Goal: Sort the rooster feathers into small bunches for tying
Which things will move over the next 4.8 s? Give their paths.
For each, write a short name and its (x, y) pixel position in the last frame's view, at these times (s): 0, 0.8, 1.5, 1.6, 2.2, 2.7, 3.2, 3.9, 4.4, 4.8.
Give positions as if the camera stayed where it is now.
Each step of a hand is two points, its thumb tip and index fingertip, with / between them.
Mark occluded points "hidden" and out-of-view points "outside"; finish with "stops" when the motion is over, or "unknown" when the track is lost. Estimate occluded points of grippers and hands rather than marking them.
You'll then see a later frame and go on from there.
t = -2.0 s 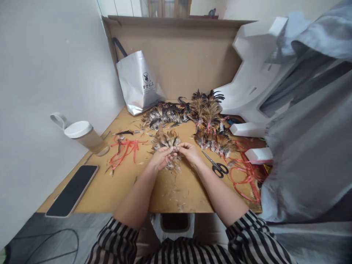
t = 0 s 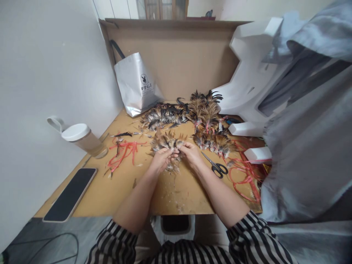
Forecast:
left hand: (174, 149)/(176, 150) (177, 151)/(177, 154) (171, 147)/(172, 148) (171, 147)/(172, 148) (172, 148)/(174, 149) (175, 150)/(177, 152) (177, 151)/(177, 154) (178, 152)/(178, 157) (178, 154)/(178, 159) (177, 154)/(177, 160)
right hand: (178, 146)/(181, 149) (177, 147)/(180, 150) (184, 147)/(184, 149) (184, 149)/(183, 151) (182, 146)/(183, 147) (176, 147)/(177, 148) (175, 148)/(178, 149) (176, 152)/(176, 150) (176, 152)/(178, 156) (176, 152)/(177, 154)

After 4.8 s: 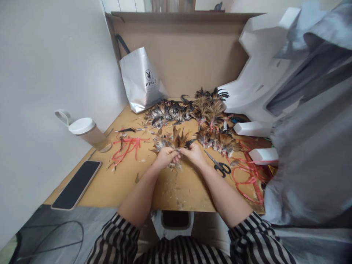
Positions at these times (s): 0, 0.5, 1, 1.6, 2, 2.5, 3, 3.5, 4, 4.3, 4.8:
bunch of brown and black rooster feathers: (179, 140) (120, 128) (104, 143) (156, 135) (163, 138) (164, 139) (166, 139) (145, 137) (123, 139) (165, 141) (170, 140)
red plastic tying string: hidden hidden (132, 145) (163, 142) (169, 149) (169, 150) (167, 153) (161, 145) (131, 147) hidden hidden
left hand: (180, 151)/(179, 157) (135, 137)/(137, 136) (117, 147)/(119, 147) (161, 142)/(162, 142) (168, 148)/(169, 148) (169, 149)/(170, 149) (169, 149)/(167, 154) (154, 143)/(153, 144) (132, 149)/(128, 151) (170, 150)/(171, 149) (174, 148)/(175, 149)
right hand: (179, 149)/(179, 152) (154, 156)/(154, 158) (136, 155)/(139, 154) (166, 153)/(168, 154) (171, 146)/(171, 146) (171, 147)/(172, 148) (170, 149)/(171, 150) (182, 141)/(182, 142) stops

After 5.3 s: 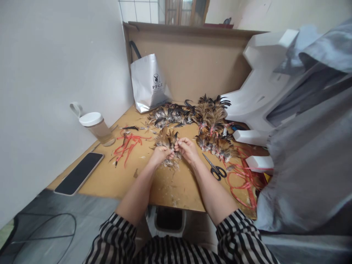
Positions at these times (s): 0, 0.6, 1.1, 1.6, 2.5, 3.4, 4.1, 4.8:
bunch of brown and black rooster feathers: (171, 139) (171, 142) (172, 154) (178, 157) (178, 143) (192, 157) (181, 144) (182, 144)
left hand: (176, 150)/(173, 154) (176, 155)/(173, 160) (180, 166)/(178, 169) (185, 162)/(180, 167) (176, 149)/(177, 153) (184, 159)/(182, 165) (178, 154)/(179, 154) (179, 154)/(179, 156)
right hand: (179, 142)/(180, 142) (172, 152)/(171, 154) (170, 157)/(171, 158) (176, 152)/(175, 153) (180, 152)/(181, 153) (183, 154)/(184, 155) (179, 152)/(181, 152) (179, 152)/(180, 152)

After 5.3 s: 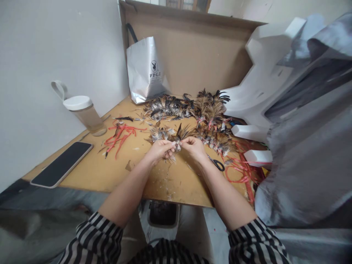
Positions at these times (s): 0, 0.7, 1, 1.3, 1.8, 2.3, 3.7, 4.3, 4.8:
bunch of brown and black rooster feathers: (181, 136) (179, 138) (179, 139) (177, 139) (175, 139) (179, 140) (179, 140) (177, 143) (177, 142)
left hand: (176, 144)/(175, 148) (178, 145)/(178, 149) (178, 150)/(177, 148) (177, 149)/(176, 147) (178, 151)/(176, 151) (179, 152)/(176, 151) (179, 154)/(177, 151) (175, 152)/(179, 152) (175, 152)/(180, 151)
right hand: (180, 143)/(181, 144) (178, 145)/(179, 147) (178, 146)/(179, 147) (178, 147)/(179, 147) (177, 144)/(176, 145) (179, 148)/(177, 147) (179, 151)/(176, 153) (178, 154)/(178, 157) (178, 155)/(177, 155)

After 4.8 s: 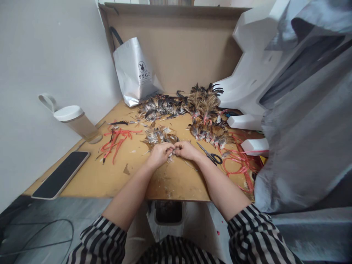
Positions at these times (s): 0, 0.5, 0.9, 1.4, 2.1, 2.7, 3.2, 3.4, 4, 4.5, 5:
bunch of brown and black rooster feathers: (172, 141) (172, 141) (171, 141) (171, 141) (175, 139) (173, 132) (169, 132) (170, 132) (173, 133) stops
left hand: (171, 150)/(176, 149) (171, 151)/(175, 149) (171, 150)/(173, 152) (171, 150)/(172, 151) (169, 148)/(170, 149) (173, 144)/(172, 142) (169, 145)/(169, 141) (170, 147)/(171, 143) (170, 142)/(170, 143) (168, 141)/(167, 143) (172, 144)/(171, 144)
right hand: (175, 153)/(173, 153) (177, 153)/(175, 152) (177, 153)/(175, 151) (177, 151)/(175, 150) (180, 145)/(179, 145) (177, 141)/(175, 141) (176, 138)/(175, 137) (175, 142)/(174, 143) (173, 140)/(176, 141) (171, 140)/(173, 141) (173, 138)/(177, 142)

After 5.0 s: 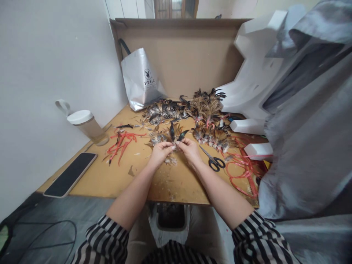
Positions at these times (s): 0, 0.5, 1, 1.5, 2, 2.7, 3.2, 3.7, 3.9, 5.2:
bunch of brown and black rooster feathers: (176, 135) (177, 135) (172, 137) (172, 136) (172, 136) (174, 136) (174, 136) (188, 127) (210, 123) (215, 127)
left hand: (175, 147)/(174, 147) (175, 148)/(175, 148) (173, 145)/(173, 145) (174, 146)/(172, 145) (173, 145)/(172, 145) (173, 145)/(171, 145) (173, 145)/(171, 145) (171, 143)/(169, 141) (169, 143)/(169, 141) (159, 137)/(159, 137)
right hand: (176, 142)/(180, 145) (177, 143)/(178, 146) (174, 145)/(175, 148) (174, 147)/(176, 148) (174, 146)/(176, 148) (174, 144)/(176, 146) (174, 143)/(175, 145) (187, 134)/(190, 139) (208, 129)/(210, 136) (221, 127)/(219, 128)

